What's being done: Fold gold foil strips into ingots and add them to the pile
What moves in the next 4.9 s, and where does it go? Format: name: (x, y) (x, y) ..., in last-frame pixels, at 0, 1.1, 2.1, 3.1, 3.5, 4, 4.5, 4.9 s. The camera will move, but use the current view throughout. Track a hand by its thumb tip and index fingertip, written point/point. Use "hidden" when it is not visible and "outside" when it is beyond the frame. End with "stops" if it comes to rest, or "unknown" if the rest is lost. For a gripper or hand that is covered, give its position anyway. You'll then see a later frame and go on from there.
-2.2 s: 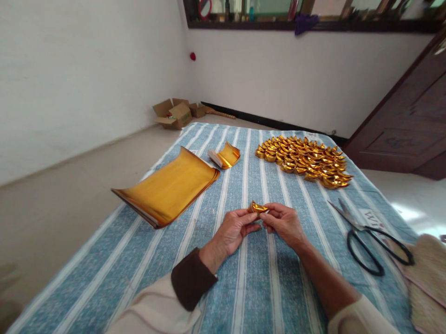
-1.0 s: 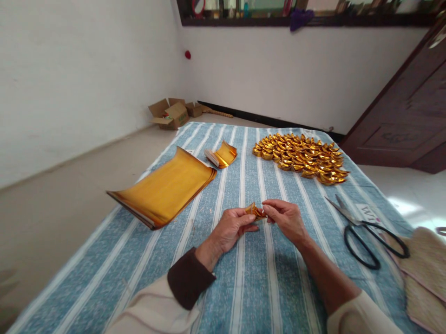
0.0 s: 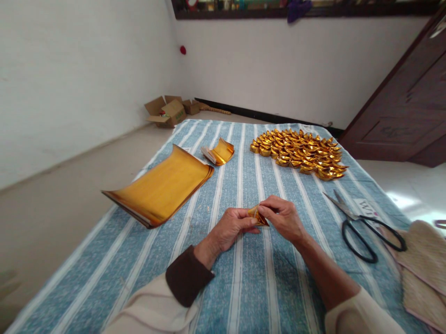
gold foil ingot: (257, 216) (258, 219) (259, 221) (256, 224) (256, 219) (257, 204) (252, 202) (249, 202)
left hand: (260, 222)/(264, 218) (260, 223)/(263, 221) (261, 224)/(262, 224) (253, 224)/(263, 228) (253, 214)/(265, 222) (249, 205)/(246, 202) (257, 211)/(259, 208) (252, 207)/(253, 207)
right hand: (258, 207)/(256, 213) (257, 210)/(257, 215) (260, 210)/(262, 221) (260, 222)/(253, 212) (261, 211)/(259, 211) (265, 198)/(264, 202) (260, 199)/(260, 204) (258, 203)/(255, 204)

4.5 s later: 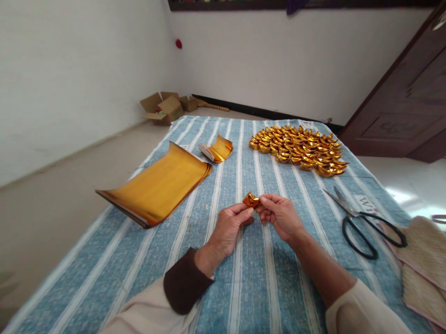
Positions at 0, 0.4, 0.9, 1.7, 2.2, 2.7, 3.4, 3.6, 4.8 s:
left hand: (257, 210)/(258, 206) (251, 205)/(252, 205) (248, 204)/(248, 206) (248, 205)/(250, 205) (248, 205)/(248, 207) (254, 209)/(252, 212) (257, 209)/(257, 216) (257, 210)/(258, 217) (256, 212)/(259, 220)
right hand: (259, 197)/(259, 202) (257, 201)/(255, 202) (251, 211)/(250, 203) (252, 219)/(247, 213) (253, 217)/(248, 218) (254, 208)/(256, 213) (255, 204)/(258, 213) stops

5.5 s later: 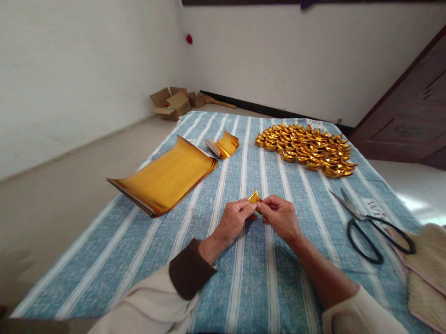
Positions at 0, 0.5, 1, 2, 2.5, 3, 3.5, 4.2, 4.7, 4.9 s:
left hand: (258, 206)/(258, 217) (259, 204)/(259, 213) (260, 204)/(258, 214) (255, 201)/(256, 205) (258, 203)/(259, 209) (253, 201)/(256, 203) (252, 202)/(254, 203) (252, 203)/(254, 203) stops
right hand: (256, 202)/(262, 211) (258, 201)/(261, 207) (257, 203)/(262, 210) (257, 205)/(257, 200) (258, 203)/(260, 199) (256, 208)/(254, 200) (257, 208)/(252, 201) (256, 208)/(252, 203) (257, 205)/(257, 208) (257, 204)/(256, 208)

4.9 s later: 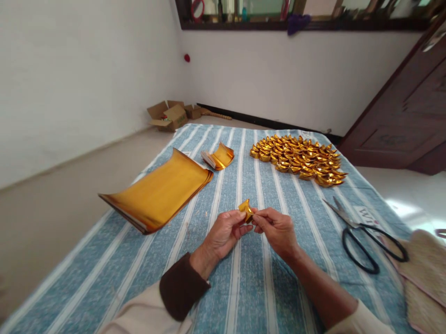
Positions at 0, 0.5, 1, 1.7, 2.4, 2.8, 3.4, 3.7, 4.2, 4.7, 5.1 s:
gold foil ingot: (246, 210) (245, 209) (259, 199) (262, 159) (267, 162) (267, 162) hidden hidden hidden hidden hidden
left hand: (249, 214)/(253, 213) (247, 212)/(249, 213) (246, 212)/(250, 213) (246, 215)/(250, 218) (247, 217)/(251, 219) (247, 217)/(251, 219) (248, 220)/(252, 222) (249, 222)/(252, 223) (279, 254)/(280, 221) (274, 237)/(282, 233) (236, 204)/(241, 204)
right hand: (253, 217)/(252, 221) (251, 214)/(250, 217) (264, 203)/(262, 209) (270, 161)/(266, 165) (278, 161)/(272, 164) (270, 170)/(263, 173) (257, 207)/(250, 208) (257, 208)/(252, 208) (263, 200)/(262, 199) (250, 186)/(249, 183) (220, 171)/(216, 169)

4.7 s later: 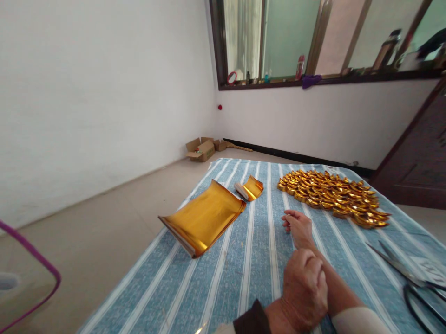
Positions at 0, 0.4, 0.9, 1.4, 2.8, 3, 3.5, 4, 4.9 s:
small gold foil sheet with white back: (252, 188) (252, 188) (248, 188) (265, 180) (293, 212) (294, 216) (293, 235) (292, 236) (305, 256)
left hand: (319, 275)/(328, 272) (274, 233)/(279, 233) (268, 229)/(273, 230) (284, 233)/(281, 217) (289, 240)/(283, 216) (281, 234)/(287, 221) (286, 247)/(290, 247) (280, 249)/(288, 251) (290, 264)/(296, 255)
right hand: (285, 216)/(283, 213) (254, 199)/(250, 196) (250, 194)/(249, 200) (268, 185)/(266, 191) (304, 223)/(307, 226) (306, 229)/(310, 233) (316, 255)/(320, 239) (308, 253)/(298, 253) (331, 277)/(326, 278)

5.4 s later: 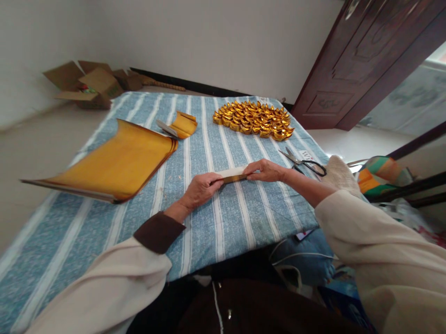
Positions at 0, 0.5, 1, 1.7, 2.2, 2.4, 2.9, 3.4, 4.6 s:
small gold foil sheet with white back: (233, 174) (232, 177) (234, 177) (233, 175) (229, 177) (229, 179) (225, 180) stops
left hand: (222, 183)/(226, 182) (221, 182)/(225, 182) (222, 181)/(225, 179) (240, 197)/(248, 190) (246, 205)/(244, 188) (246, 207)/(244, 189) (246, 209)/(245, 190) (245, 211)/(243, 190) (242, 210)/(241, 187)

